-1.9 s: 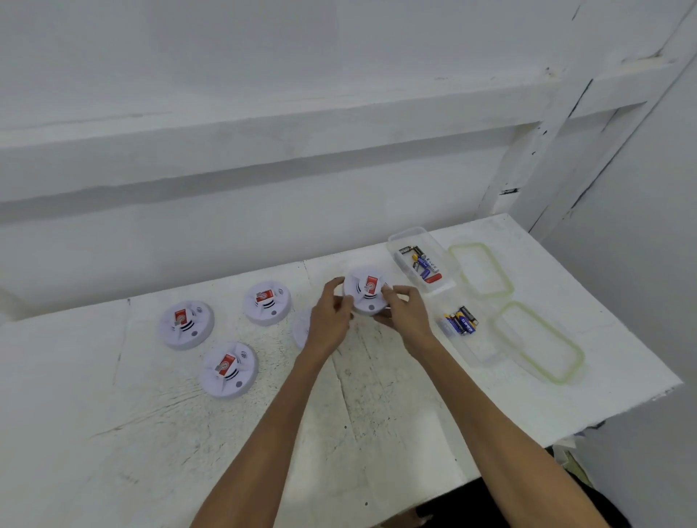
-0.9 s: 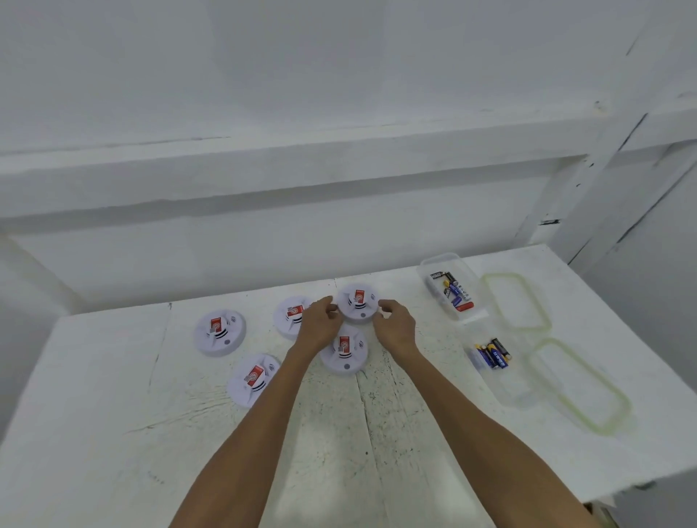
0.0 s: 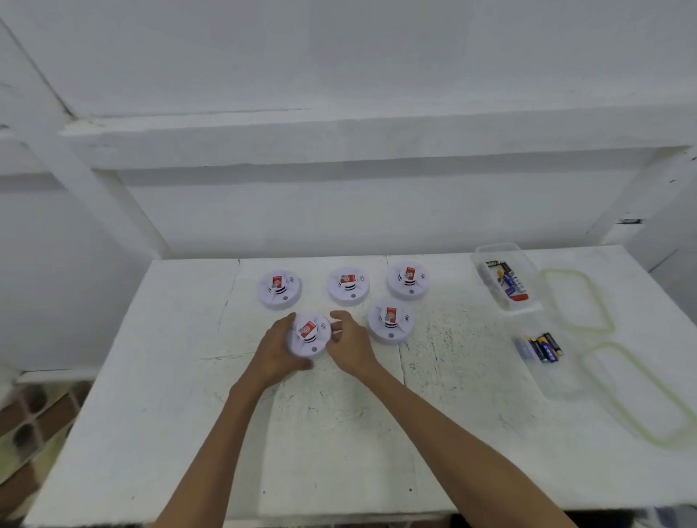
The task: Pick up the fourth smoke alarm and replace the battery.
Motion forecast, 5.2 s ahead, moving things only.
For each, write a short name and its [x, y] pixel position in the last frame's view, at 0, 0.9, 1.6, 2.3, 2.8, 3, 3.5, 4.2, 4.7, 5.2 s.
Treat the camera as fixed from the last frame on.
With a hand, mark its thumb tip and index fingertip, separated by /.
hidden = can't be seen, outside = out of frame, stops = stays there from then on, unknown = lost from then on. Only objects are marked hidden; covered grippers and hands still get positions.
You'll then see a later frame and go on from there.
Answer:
white round smoke alarm with red label: [308, 334] [389, 311] [452, 342] [446, 347] [441, 348] [438, 345] [445, 346] [460, 341] stops
white plastic mounting plate: hidden [389, 309] [455, 339] [449, 345] [465, 334] [492, 333] [491, 348] hidden hidden hidden
black and silver AA battery: hidden hidden hidden hidden hidden [437, 329] [447, 330] [473, 332] [478, 340] [478, 344]
black and silver AA battery: hidden hidden hidden hidden hidden [438, 335] [445, 336] [466, 334] [470, 340] [469, 344]
left hand: [322, 367]/[309, 334] [361, 300]/[378, 300] [436, 322]/[458, 335] [426, 324]/[448, 335] [422, 323]/[446, 331] [436, 336]/[444, 335] [445, 345]/[444, 334] [459, 338]/[453, 330] [465, 340]/[456, 317] [462, 343]/[456, 318]
right hand: [332, 342]/[334, 317] [402, 308]/[408, 297] [446, 349]/[471, 333] [438, 354]/[461, 338] [464, 335]/[470, 337] [495, 333]/[492, 338] [491, 360]/[498, 347] [477, 343]/[489, 333] [477, 351]/[487, 334] [491, 350]/[488, 334]

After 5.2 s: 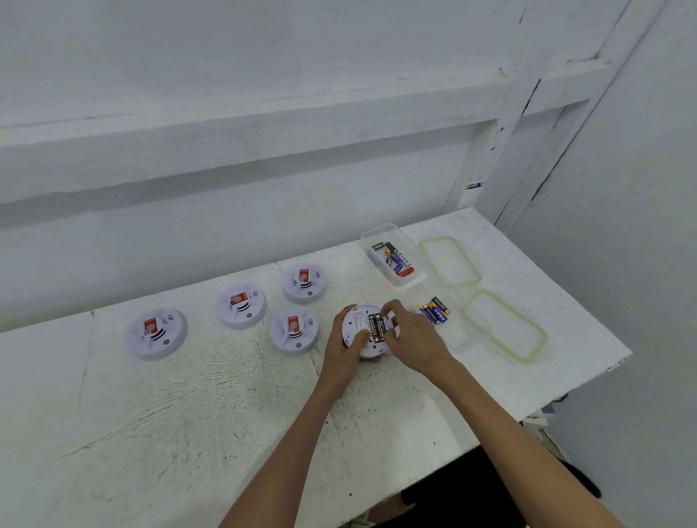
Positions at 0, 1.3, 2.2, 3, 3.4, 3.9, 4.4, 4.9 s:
black and silver AA battery: [380, 327] [378, 328] [437, 316] hidden hidden hidden hidden hidden
black and silver AA battery: [372, 329] [372, 332] [373, 329] [374, 331] [373, 328] [372, 325] [371, 322] [431, 311]
right hand: [391, 329]/[386, 315] [379, 316]/[385, 313] [443, 323]/[435, 323] [378, 342]/[377, 328] [364, 348]/[375, 331] [360, 351]/[375, 332] [387, 347]/[371, 338] [439, 298]/[432, 302]

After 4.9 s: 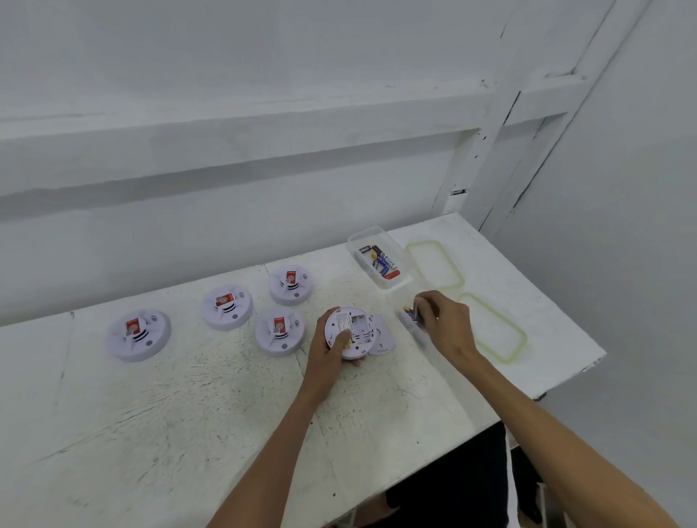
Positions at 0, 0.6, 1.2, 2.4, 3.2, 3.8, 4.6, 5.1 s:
white round smoke alarm with red label: [350, 333] [351, 333] [350, 315] [349, 309] [349, 310] stops
dark AA battery: hidden hidden hidden hidden [385, 267] [365, 290] [351, 304] [351, 304]
left hand: [345, 331]/[340, 310] [347, 332]/[340, 311] [346, 314]/[337, 293] [346, 304]/[335, 288] [345, 305]/[335, 290] [343, 305]/[334, 290] [337, 308]/[332, 291] [336, 306]/[331, 290]
right hand: [424, 300]/[417, 304] [429, 329]/[430, 331] [433, 327]/[428, 335] [398, 267]/[399, 270] [393, 267]/[396, 271] [361, 284]/[364, 287] [348, 305]/[358, 301] [349, 313]/[354, 302]

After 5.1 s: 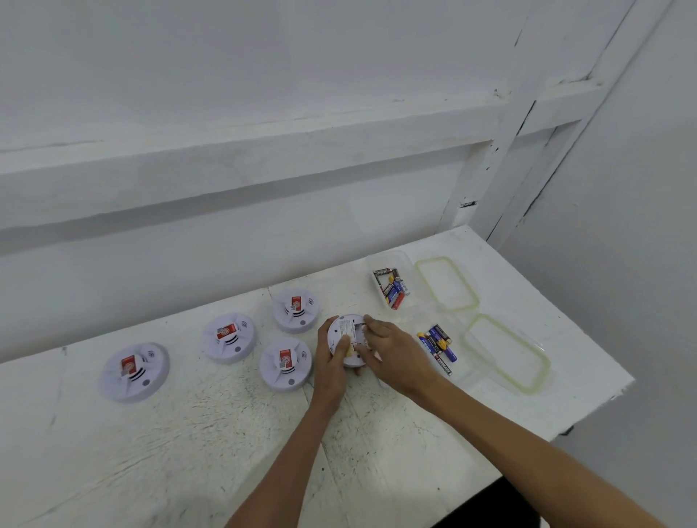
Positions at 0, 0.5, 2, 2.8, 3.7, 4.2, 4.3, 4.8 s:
white round smoke alarm with red label: [352, 340] [358, 340] [353, 338] [352, 340] [343, 353] [347, 358] stops
white plastic mounting plate: [388, 367] [388, 367] [388, 367] [388, 367] [384, 358] [362, 355] stops
dark AA battery: [360, 334] [365, 339] [359, 339] [357, 338] [347, 348] hidden hidden hidden
blue and yellow AA battery: hidden [393, 290] [366, 324] [363, 337] [353, 347] hidden hidden hidden
left hand: [344, 336]/[338, 318] [349, 338]/[343, 319] [348, 333]/[340, 316] [343, 339]/[337, 320] [330, 361]/[317, 335] [334, 364]/[332, 341] stops
right hand: [358, 345]/[363, 331] [405, 301]/[396, 301] [365, 333]/[362, 311] [362, 344]/[369, 333] [369, 372]/[393, 347] [360, 377]/[364, 335] [361, 379]/[361, 338] [358, 379]/[355, 335]

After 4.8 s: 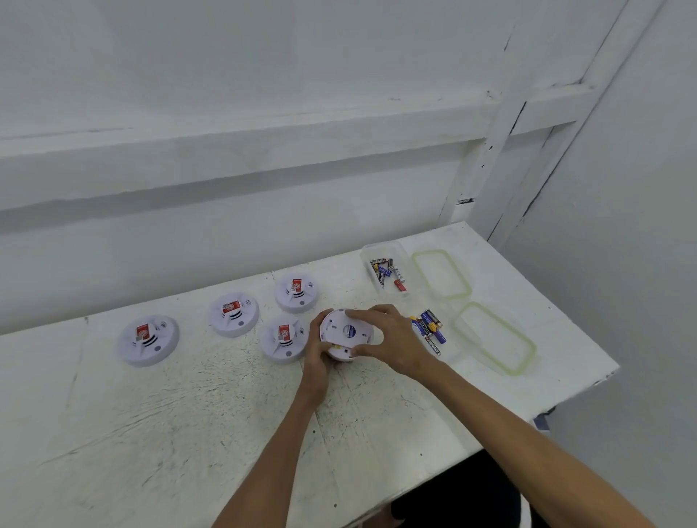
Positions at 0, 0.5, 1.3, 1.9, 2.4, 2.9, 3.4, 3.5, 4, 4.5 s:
left hand: [331, 339]/[330, 316] [342, 338]/[335, 318] [342, 332]/[343, 316] [327, 323]/[352, 323] [328, 322]/[349, 323] [316, 314]/[339, 314] [333, 330]/[335, 313] [332, 331]/[334, 317] [316, 319]/[341, 314] [327, 316]/[347, 307]
right hand: [349, 351]/[349, 311] [355, 353]/[349, 314] [355, 364]/[367, 328] [345, 345]/[357, 317] [338, 341]/[359, 324] [366, 317]/[358, 319] [369, 320]/[360, 318] [367, 323]/[358, 320] [367, 313]/[367, 307] [334, 340]/[357, 315]

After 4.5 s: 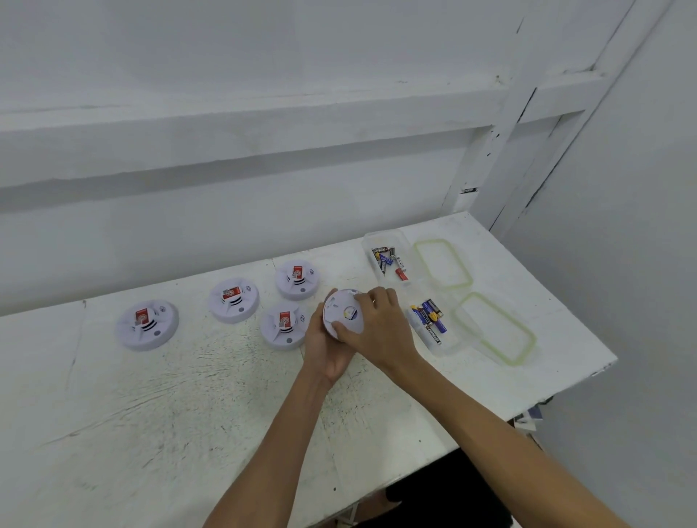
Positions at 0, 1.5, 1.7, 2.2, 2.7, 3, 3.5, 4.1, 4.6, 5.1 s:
white round smoke alarm with red label: [346, 315] [350, 324] [346, 308] [359, 310] [353, 321] [352, 322] [354, 327] stops
left hand: [329, 304]/[349, 295] [330, 312]/[346, 308] [322, 300]/[343, 291] [347, 321]/[347, 302] [340, 322]/[328, 313] [360, 338]/[340, 306] [356, 345]/[343, 309] [356, 345]/[342, 308] [353, 340]/[347, 309] [359, 349]/[349, 310]
right hand: [336, 327]/[359, 303] [344, 339]/[360, 309] [336, 335]/[351, 295] [379, 308]/[371, 304] [369, 308]/[357, 318] [367, 313]/[356, 323] [366, 323]/[355, 331] stops

